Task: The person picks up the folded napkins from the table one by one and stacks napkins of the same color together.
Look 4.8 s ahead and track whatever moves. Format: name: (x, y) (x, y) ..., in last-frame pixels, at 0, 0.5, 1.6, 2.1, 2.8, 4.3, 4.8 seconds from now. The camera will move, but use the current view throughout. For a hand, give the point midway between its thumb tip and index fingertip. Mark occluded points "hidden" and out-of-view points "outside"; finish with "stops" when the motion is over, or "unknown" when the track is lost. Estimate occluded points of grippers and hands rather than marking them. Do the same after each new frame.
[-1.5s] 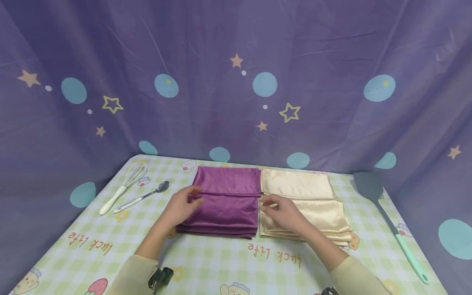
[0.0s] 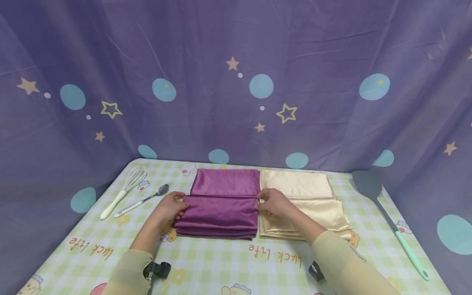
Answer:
folded purple satin napkin: (218, 216) (218, 217) (219, 218) (219, 215) (219, 216) (222, 195) (223, 190)
left hand: (182, 199) (181, 200) (183, 200) (183, 197) (182, 199) (184, 181) (186, 177)
right hand: (251, 203) (251, 205) (249, 204) (249, 197) (248, 200) (252, 178) (251, 172)

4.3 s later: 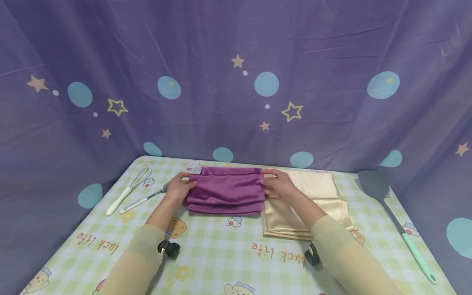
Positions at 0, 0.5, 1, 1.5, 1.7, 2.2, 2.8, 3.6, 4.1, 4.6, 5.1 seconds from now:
folded purple satin napkin: (226, 193) (227, 189) (230, 184) (230, 181) stops
left hand: (188, 178) (190, 175) (194, 171) (196, 169) (196, 168) (195, 166) (193, 165) (199, 162) (222, 175) (238, 190) (247, 196)
right hand: (256, 176) (256, 171) (258, 168) (258, 166) (258, 166) (257, 166) (263, 167) (273, 167) (277, 174) (283, 180) (301, 185)

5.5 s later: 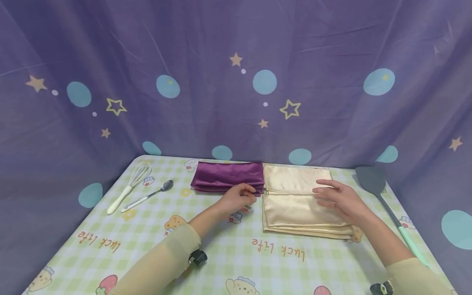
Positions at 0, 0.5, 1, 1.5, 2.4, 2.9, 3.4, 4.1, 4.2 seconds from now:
left hand: (250, 196) (254, 198) (256, 200) (257, 202) (258, 200) (259, 200) stops
right hand: (312, 186) (330, 190) (343, 193) (344, 197) (336, 201) stops

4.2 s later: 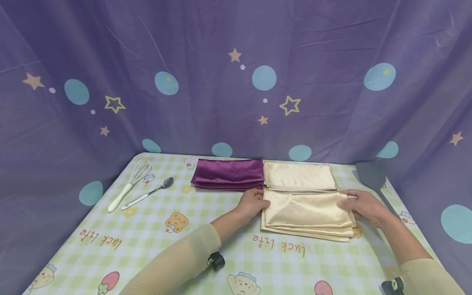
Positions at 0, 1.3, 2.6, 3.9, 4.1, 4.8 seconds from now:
folded cream satin napkin: (307, 213) (306, 204) (303, 186) (300, 176) stops
left hand: (263, 199) (261, 189) (260, 171) (261, 166) stops
right hand: (332, 198) (334, 188) (332, 171) (326, 162) stops

